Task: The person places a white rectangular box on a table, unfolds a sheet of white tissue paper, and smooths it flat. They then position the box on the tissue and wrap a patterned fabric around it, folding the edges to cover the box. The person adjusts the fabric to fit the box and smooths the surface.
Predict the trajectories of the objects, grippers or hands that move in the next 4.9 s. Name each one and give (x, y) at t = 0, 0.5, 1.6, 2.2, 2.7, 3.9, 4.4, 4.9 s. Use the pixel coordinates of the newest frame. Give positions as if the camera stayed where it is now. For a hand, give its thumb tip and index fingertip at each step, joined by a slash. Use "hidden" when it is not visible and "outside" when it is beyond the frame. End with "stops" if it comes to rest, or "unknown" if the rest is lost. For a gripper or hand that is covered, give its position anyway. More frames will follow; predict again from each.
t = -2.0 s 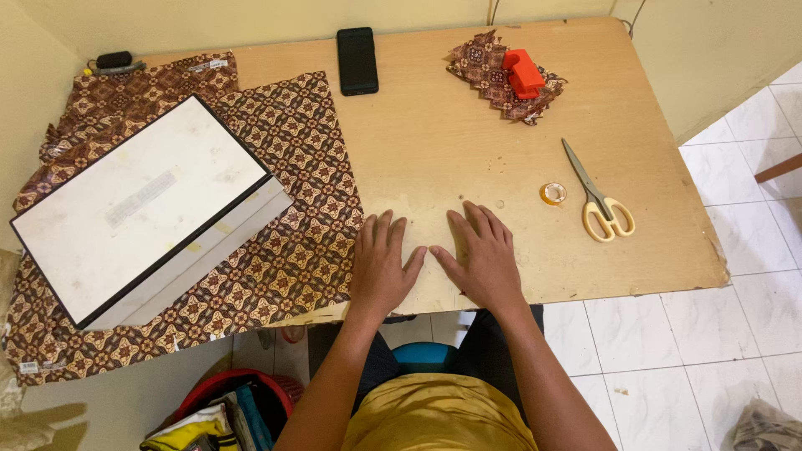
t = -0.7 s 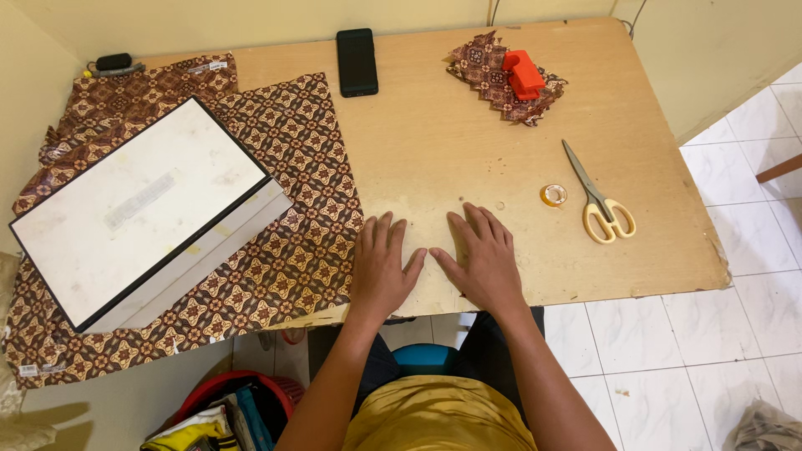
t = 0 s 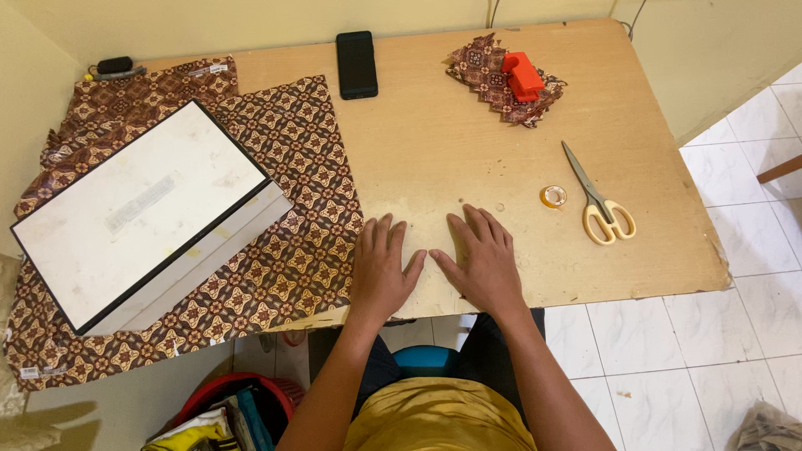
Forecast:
white box with black trim: (148, 219) (148, 219) (148, 219) (148, 219) (125, 202) (149, 219) (188, 254) (193, 257)
left hand: (424, 253)/(400, 224) (424, 254)/(400, 224) (416, 266)/(399, 242) (260, 307)/(214, 294) (140, 301)/(80, 314) (97, 318)/(101, 332) (125, 360)/(118, 338) (142, 353)/(125, 334)
right hand: (431, 255)/(453, 217) (434, 253)/(453, 216) (436, 244)/(447, 217) (312, 259)/(309, 214) (257, 225)/(264, 163) (279, 192)/(292, 185) (311, 257)/(320, 225) (320, 264)/(326, 236)

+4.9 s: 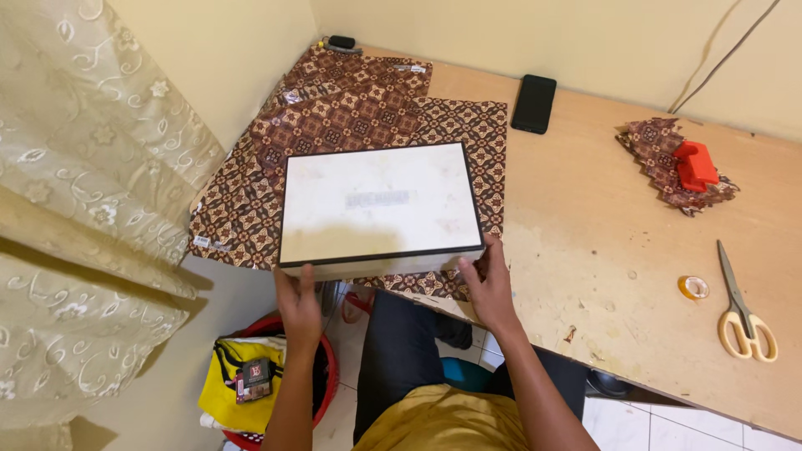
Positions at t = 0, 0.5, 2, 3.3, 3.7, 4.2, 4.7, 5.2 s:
white box with black trim: (380, 208) (370, 220) (686, 255) (677, 248) stops
small batik paper sheet with white back: (328, 130) (328, 130) (328, 130) (328, 130) (328, 130) (360, 160) (361, 170) (425, 211)
large brown batik wrapping sheet: (461, 128) (461, 128) (461, 128) (380, 214) (375, 219) (386, 218) (395, 229) (376, 172)
left hand: (308, 264)/(295, 245) (270, 273)/(267, 254) (626, 304)/(601, 237) (472, 288)/(450, 246) (434, 241)/(412, 211) (400, 215)/(387, 193) (403, 222)/(388, 205) (406, 231)/(403, 225)
right hand: (462, 259)/(473, 238) (507, 266)/(491, 232) (687, 369)/(707, 379) (479, 286)/(490, 257) (477, 285)/(493, 257) (476, 284)/(493, 262) (480, 284)/(494, 261) (490, 280)/(521, 243)

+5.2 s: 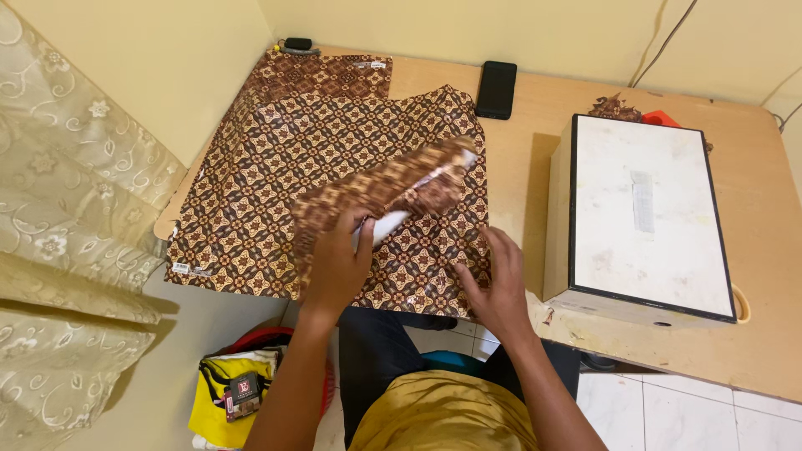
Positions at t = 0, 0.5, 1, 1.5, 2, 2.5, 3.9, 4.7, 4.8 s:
small batik paper sheet with white back: (380, 204) (404, 269) (398, 244) (378, 247) (369, 246) (371, 248) (365, 247) (369, 244) (369, 236)
left hand: (370, 226)/(368, 221) (377, 250)/(385, 234) (384, 169)/(376, 152) (420, 261)/(393, 227) (404, 265)/(383, 229) (404, 265)/(383, 229) (379, 243)/(346, 201) (357, 223)/(313, 193) (354, 216)/(314, 188)
right hand: (459, 267)/(485, 227) (490, 267)/(536, 218) (504, 256)/(522, 243) (441, 266)/(451, 240) (409, 246)/(423, 207) (392, 239)/(407, 196) (401, 233)/(423, 190) (417, 266)/(430, 214) (417, 277)/(432, 223)

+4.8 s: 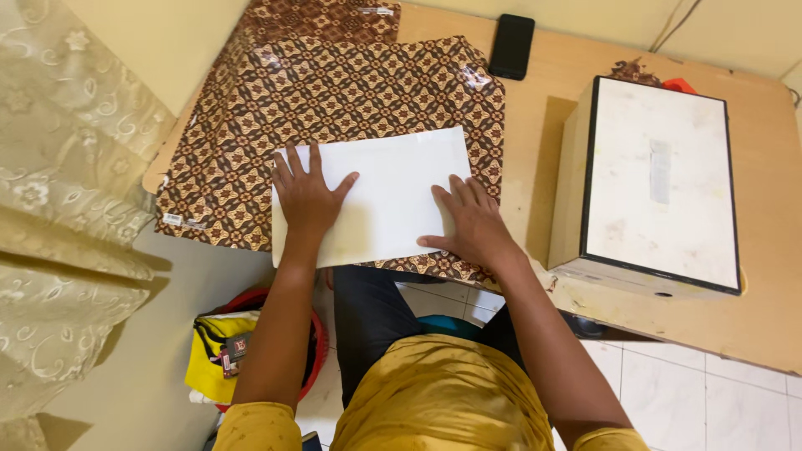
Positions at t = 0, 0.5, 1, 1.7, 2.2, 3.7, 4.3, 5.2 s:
small batik paper sheet with white back: (373, 197) (375, 192) (374, 190) (374, 192) (393, 184) (407, 176) (406, 181) (406, 214)
left hand: (356, 176)/(313, 144) (431, 233)/(395, 182) (429, 258)/(394, 182) (428, 251)/(401, 188) (399, 232)/(367, 195) (316, 223)/(311, 204) (297, 222)/(292, 212) (308, 184)/(307, 170)
right hand: (421, 242)/(439, 186) (450, 237)/(465, 196) (469, 237)/(459, 214) (454, 231)/(461, 196) (435, 220)/(441, 189) (409, 219)/(425, 184) (408, 222)/(425, 185) (421, 236)/(428, 217)

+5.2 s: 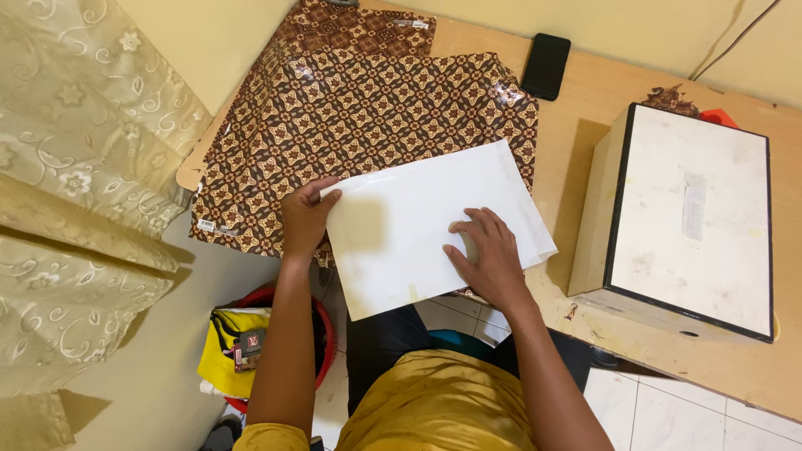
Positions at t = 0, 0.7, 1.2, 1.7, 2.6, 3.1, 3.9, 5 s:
small batik paper sheet with white back: (432, 228) (436, 229) (413, 215) (397, 208) stops
left hand: (338, 192)/(338, 178) (329, 184)/(310, 160) (420, 259)/(386, 211) (469, 271)/(458, 232) (472, 265)/(465, 231) (473, 264)/(463, 231) (472, 264)/(462, 231) (381, 296)/(399, 284)
right hand: (446, 251)/(454, 232) (448, 252)/(454, 234) (477, 252)/(486, 225) (491, 260)/(496, 242) (496, 256)/(494, 244) (496, 257)/(497, 244) (496, 259)/(497, 246) (490, 261)/(499, 231)

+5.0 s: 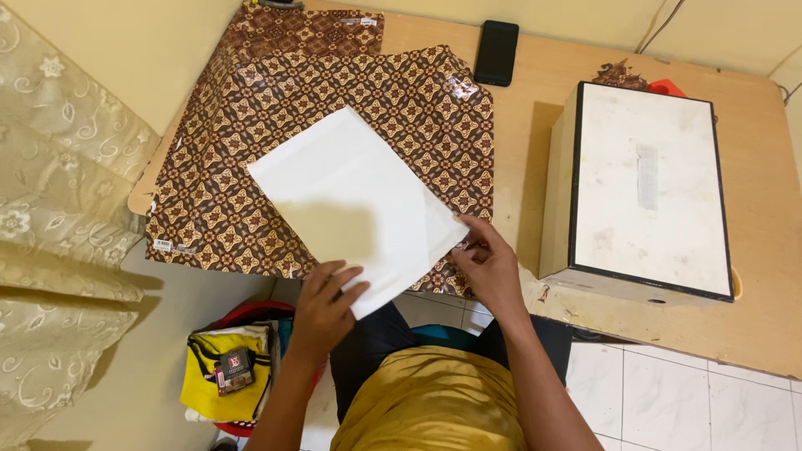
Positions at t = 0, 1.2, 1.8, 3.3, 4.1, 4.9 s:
small batik paper sheet with white back: (357, 210) (368, 194) (365, 198) (367, 196) (358, 205) (356, 206)
left hand: (347, 299)/(363, 285) (416, 267)/(409, 238) (430, 292)/(418, 245) (285, 270)/(292, 256) (429, 259)/(428, 233) (433, 265)/(427, 238)
right hand: (453, 252)/(459, 221) (436, 266)/(439, 250) (437, 269)/(439, 252) (461, 229)/(460, 222) (446, 260)/(452, 239) (461, 250)/(462, 235)

